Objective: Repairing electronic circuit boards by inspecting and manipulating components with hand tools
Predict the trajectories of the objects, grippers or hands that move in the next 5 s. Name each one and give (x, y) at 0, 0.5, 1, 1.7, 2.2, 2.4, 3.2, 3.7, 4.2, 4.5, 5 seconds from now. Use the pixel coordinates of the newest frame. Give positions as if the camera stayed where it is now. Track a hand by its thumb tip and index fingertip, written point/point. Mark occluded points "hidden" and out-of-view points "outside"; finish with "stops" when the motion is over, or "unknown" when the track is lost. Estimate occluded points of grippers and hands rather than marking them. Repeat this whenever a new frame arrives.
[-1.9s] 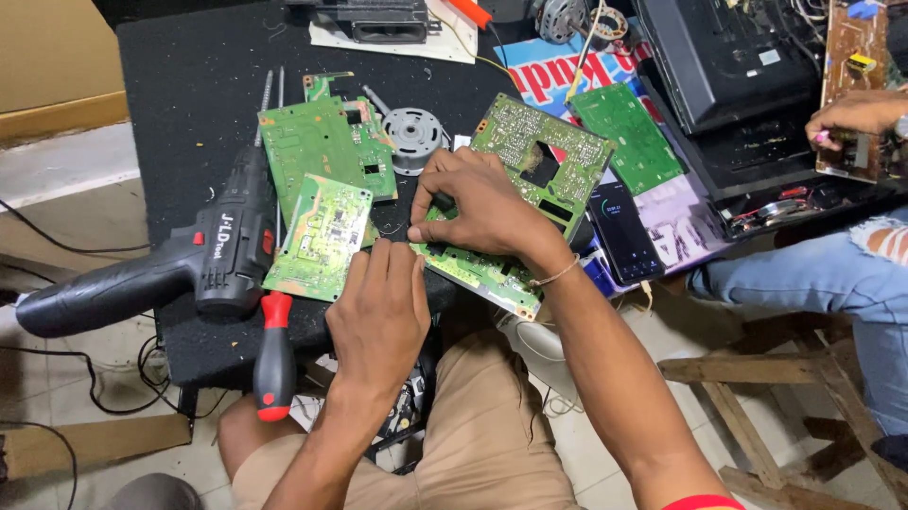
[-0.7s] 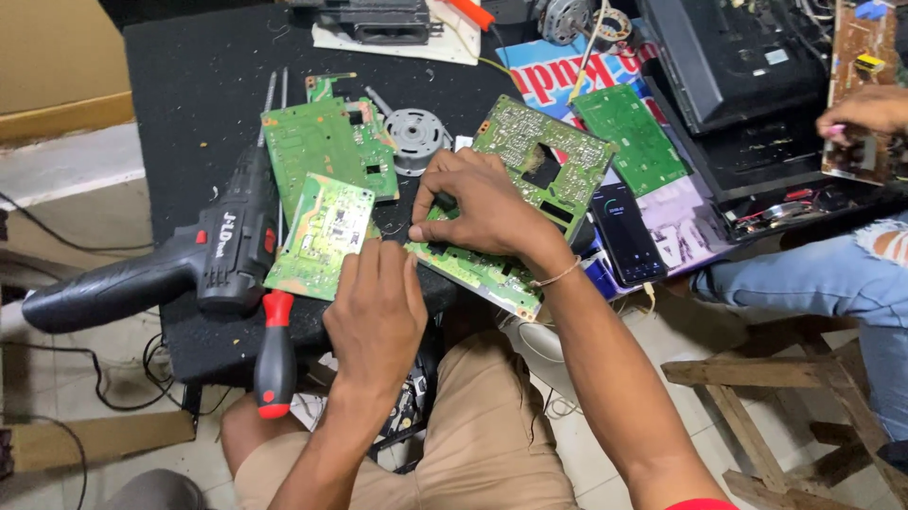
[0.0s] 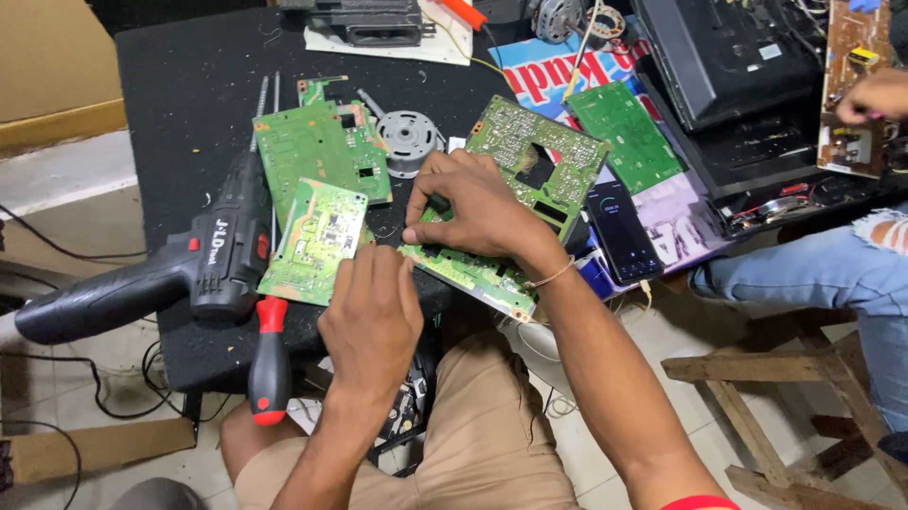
left hand: (405, 258)/(401, 272) (402, 255)/(400, 271) (408, 256)/(401, 273) (404, 256)/(403, 270) (411, 258)/(402, 273) (412, 258)/(402, 275) (411, 257)/(402, 275) (408, 256)/(400, 274) (402, 259)/(398, 269) (404, 259)/(396, 265) (389, 258)/(387, 260)

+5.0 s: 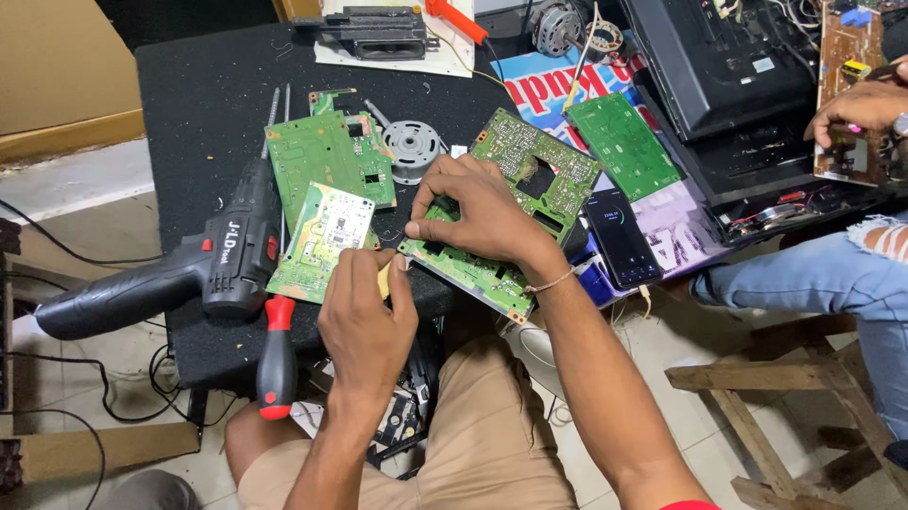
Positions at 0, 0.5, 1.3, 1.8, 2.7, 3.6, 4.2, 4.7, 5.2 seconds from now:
large olive-green circuit board with cutout: (504, 213) (506, 214) (504, 212) (501, 213) (503, 214) (490, 210) (487, 197) stops
small yellow-handled hand tool: (386, 279) (393, 276) (381, 286) (374, 293) (377, 286) (368, 281) (373, 280) (378, 281) (377, 267)
left hand: (392, 258)/(391, 260) (403, 255)/(400, 261) (414, 258)/(406, 270) (388, 263)/(386, 271) (386, 259)/(388, 268) (376, 255)/(375, 262) (382, 254)/(375, 264) (391, 255)/(381, 264) (393, 250)/(385, 252)
right hand: (403, 233)/(416, 219) (404, 234)/(418, 220) (401, 235)/(419, 219) (401, 234)/(416, 218) (402, 230)/(418, 217) (481, 302)/(487, 250) (430, 282)/(454, 244) (444, 204)/(451, 187) (392, 212)/(399, 191)

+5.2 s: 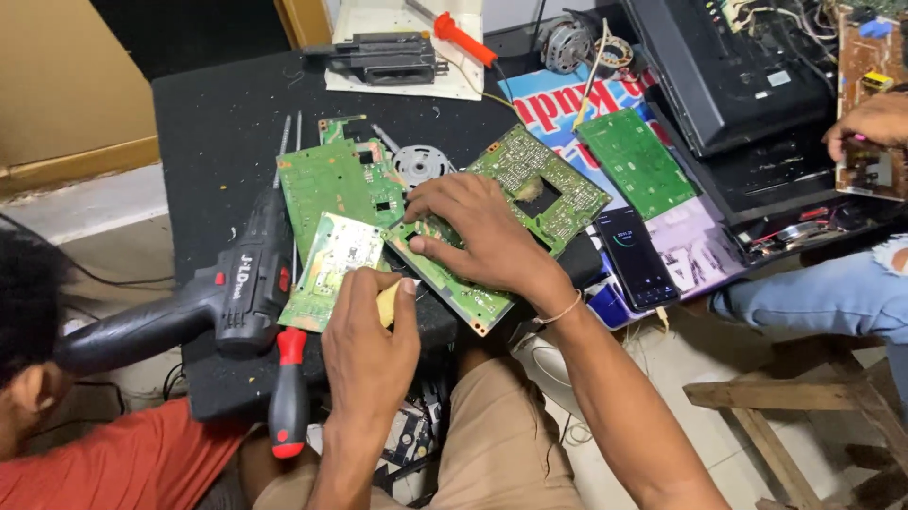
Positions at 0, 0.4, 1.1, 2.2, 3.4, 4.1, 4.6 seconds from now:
small yellow-handled hand tool: (389, 302) (383, 269) hidden hidden hidden hidden hidden
left hand: (405, 284)/(397, 285) (393, 257)/(387, 261) (386, 245)/(390, 239) (390, 249)/(391, 253) stops

